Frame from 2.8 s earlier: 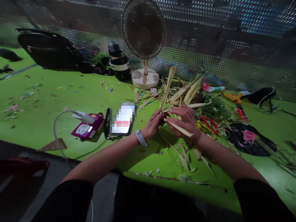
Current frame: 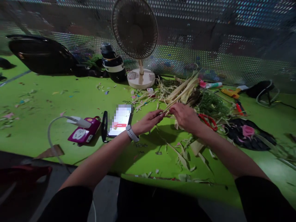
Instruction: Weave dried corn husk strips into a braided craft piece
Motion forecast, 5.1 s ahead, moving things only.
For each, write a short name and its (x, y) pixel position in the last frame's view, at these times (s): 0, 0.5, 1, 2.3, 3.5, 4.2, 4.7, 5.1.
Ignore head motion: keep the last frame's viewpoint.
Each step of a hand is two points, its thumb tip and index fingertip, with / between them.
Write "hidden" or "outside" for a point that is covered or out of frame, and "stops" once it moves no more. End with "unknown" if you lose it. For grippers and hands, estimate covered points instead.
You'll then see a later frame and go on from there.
braided corn husk strips: (166, 111) (165, 109) (165, 110) (166, 117) (164, 114) (166, 114) stops
left hand: (167, 116)/(167, 119) (166, 112)/(164, 116) (162, 111)/(162, 115) (169, 121)/(167, 118) (165, 115)/(158, 111) (167, 119)/(162, 115) (166, 115)/(163, 114) (167, 116)/(165, 115)
right hand: (170, 111)/(168, 111) (171, 109)/(173, 105) (169, 114)/(172, 120) (170, 115)/(170, 114) (169, 113)/(170, 114) (169, 115)/(169, 117) (169, 113)/(168, 112) (171, 115)/(171, 116)

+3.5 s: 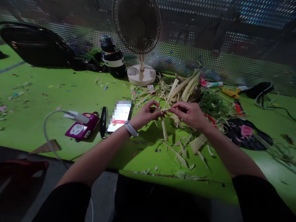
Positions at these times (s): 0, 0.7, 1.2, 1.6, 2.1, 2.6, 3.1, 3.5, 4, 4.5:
braided corn husk strips: (165, 111) (167, 112) (167, 112) (168, 113) (169, 114) (170, 113) (169, 113) (170, 113) (169, 113) (167, 104)
left hand: (165, 113)/(159, 108) (167, 116)/(162, 112) (166, 113)/(164, 112) (168, 114)/(165, 112) (169, 117)/(168, 114) (170, 115)/(167, 113) (169, 117)/(167, 113) (169, 116)/(167, 113) (169, 117)/(168, 115) (162, 106)/(159, 106)
right hand: (170, 110)/(170, 112) (169, 113)/(169, 115) (170, 111)/(169, 109) (171, 113)/(171, 114) (172, 112)/(172, 114) (171, 111)/(173, 115) (171, 110)/(175, 114) (172, 109)/(175, 113) (169, 111)/(171, 116) (174, 105)/(175, 103)

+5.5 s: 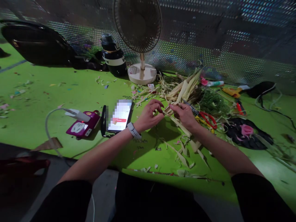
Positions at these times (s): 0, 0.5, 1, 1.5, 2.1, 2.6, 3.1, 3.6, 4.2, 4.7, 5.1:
braided corn husk strips: (168, 110) (171, 109) (172, 112) (171, 113) (172, 106) (170, 109) (170, 112) (169, 111) (168, 113) (165, 106) (162, 105)
left hand: (162, 114)/(161, 115) (165, 113)/(166, 112) (166, 110)/(165, 112) (165, 113)/(164, 117) (159, 118)/(154, 123) (166, 107)/(167, 106) (167, 111)/(167, 115) (169, 113)/(167, 112) (170, 111)/(167, 118) (164, 104)/(165, 108) (164, 103)/(165, 103)
right hand: (169, 105)/(173, 111) (163, 114)/(166, 114) (166, 120)/(168, 120) (167, 118)/(173, 124) (178, 102)/(184, 110) (167, 110)/(173, 117) (171, 107)/(171, 115) (169, 105)/(171, 108) (171, 108)/(172, 118) (192, 94)/(189, 96) (157, 123)/(157, 122)

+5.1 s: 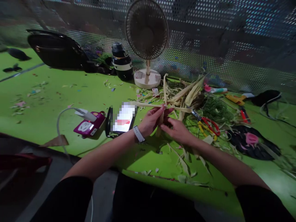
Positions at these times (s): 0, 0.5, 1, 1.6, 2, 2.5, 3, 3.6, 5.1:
braided corn husk strips: (165, 109) (164, 110) (168, 110) (168, 112) (170, 117) (173, 117) (167, 118) (165, 107) (164, 113)
left hand: (168, 107)/(168, 107) (166, 107)/(165, 107) (168, 109)/(170, 110) (170, 110)/(165, 118) (171, 114)/(169, 120) (175, 120)/(170, 127) (169, 113)/(164, 120) (165, 104)/(171, 105) (169, 113)/(170, 114)
right hand: (160, 126)/(160, 126) (160, 129)/(167, 133) (169, 115)/(171, 115) (170, 117)/(173, 123) (173, 109)/(175, 120) (176, 106)/(180, 120) (171, 120)/(178, 127) (166, 121)/(170, 122) (162, 126)/(169, 135)

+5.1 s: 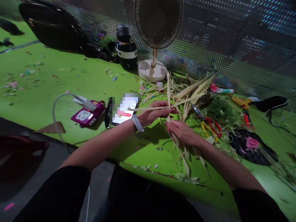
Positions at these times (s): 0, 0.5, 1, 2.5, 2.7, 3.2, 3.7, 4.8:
braided corn husk strips: (169, 109) (175, 111) (171, 106) (174, 115) (175, 117) (177, 118) (176, 110) (171, 102)
left hand: (175, 110)/(175, 110) (178, 112)/(174, 117) (174, 107)/(171, 111) (177, 122)/(177, 118) (178, 124)/(176, 123) (181, 131)/(171, 132) (175, 110)/(178, 111) (167, 101)/(170, 99)
right hand: (165, 122)/(171, 132) (183, 102)/(183, 119) (176, 119)/(180, 121) (187, 100)/(185, 109) (189, 100)/(191, 108) (175, 110)/(173, 113) (179, 114)/(177, 108) (178, 109)/(178, 106)

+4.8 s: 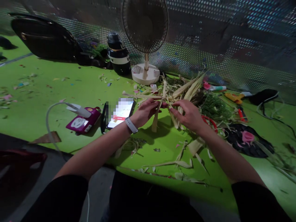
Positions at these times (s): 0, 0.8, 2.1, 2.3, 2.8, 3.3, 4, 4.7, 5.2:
braided corn husk strips: (164, 103) (165, 109) (168, 111) (168, 111) (164, 106) (167, 108) (170, 107) (167, 108) (167, 110)
left hand: (160, 103)/(163, 100) (167, 111)/(163, 106) (168, 112)/(169, 111) (168, 115)/(170, 111) (161, 106)/(160, 105) (167, 114)/(166, 114) (168, 110)/(169, 105) (165, 109)/(164, 103) (167, 110)/(167, 105)
right hand: (171, 110)/(172, 107) (167, 119)/(165, 118) (168, 115)/(172, 117) (167, 116)/(172, 118) (173, 116)/(167, 112) (170, 115)/(165, 115) (172, 109)/(171, 109) (167, 114)/(165, 115) (164, 117)/(166, 119)

